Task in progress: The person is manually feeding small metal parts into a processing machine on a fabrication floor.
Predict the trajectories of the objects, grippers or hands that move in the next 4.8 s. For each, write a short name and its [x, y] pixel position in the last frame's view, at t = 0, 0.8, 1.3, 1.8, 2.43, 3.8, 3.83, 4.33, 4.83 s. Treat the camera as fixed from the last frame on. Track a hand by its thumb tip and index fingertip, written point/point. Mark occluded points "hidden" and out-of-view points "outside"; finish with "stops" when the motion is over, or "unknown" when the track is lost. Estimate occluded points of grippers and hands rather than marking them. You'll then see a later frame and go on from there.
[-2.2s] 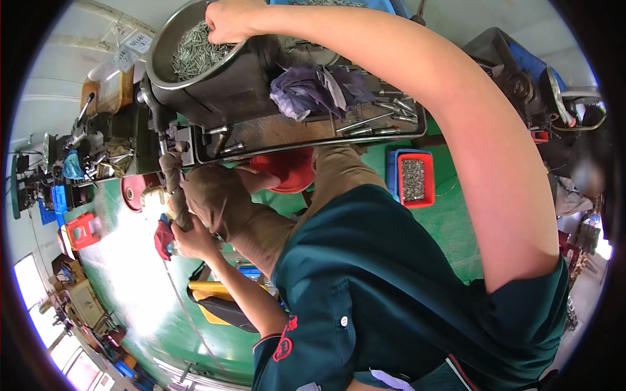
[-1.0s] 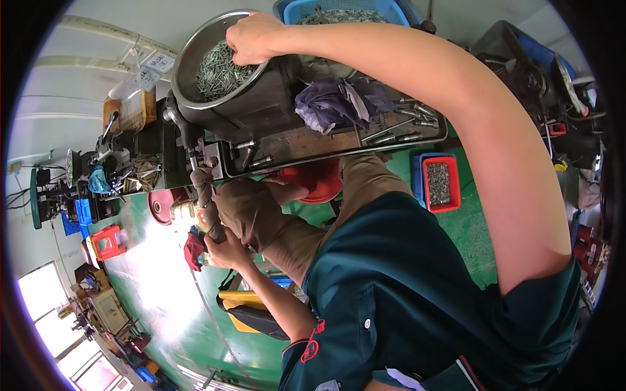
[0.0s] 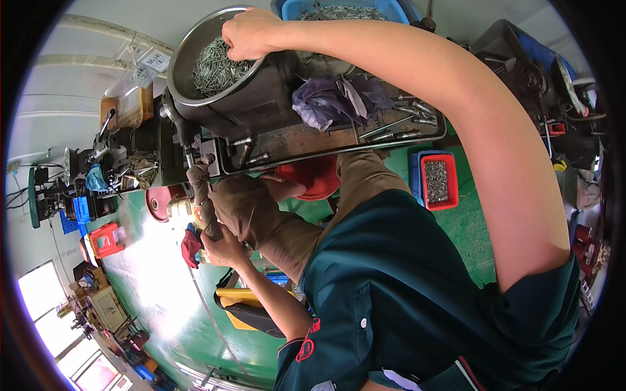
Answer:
right hand: [240, 51]/[245, 47] [240, 50]/[244, 47] [238, 51]/[240, 47] [237, 52]/[239, 47] [232, 46]/[238, 42] [231, 43]/[239, 39] [234, 42]/[243, 37] [227, 40]/[233, 39] [223, 39]/[231, 36]

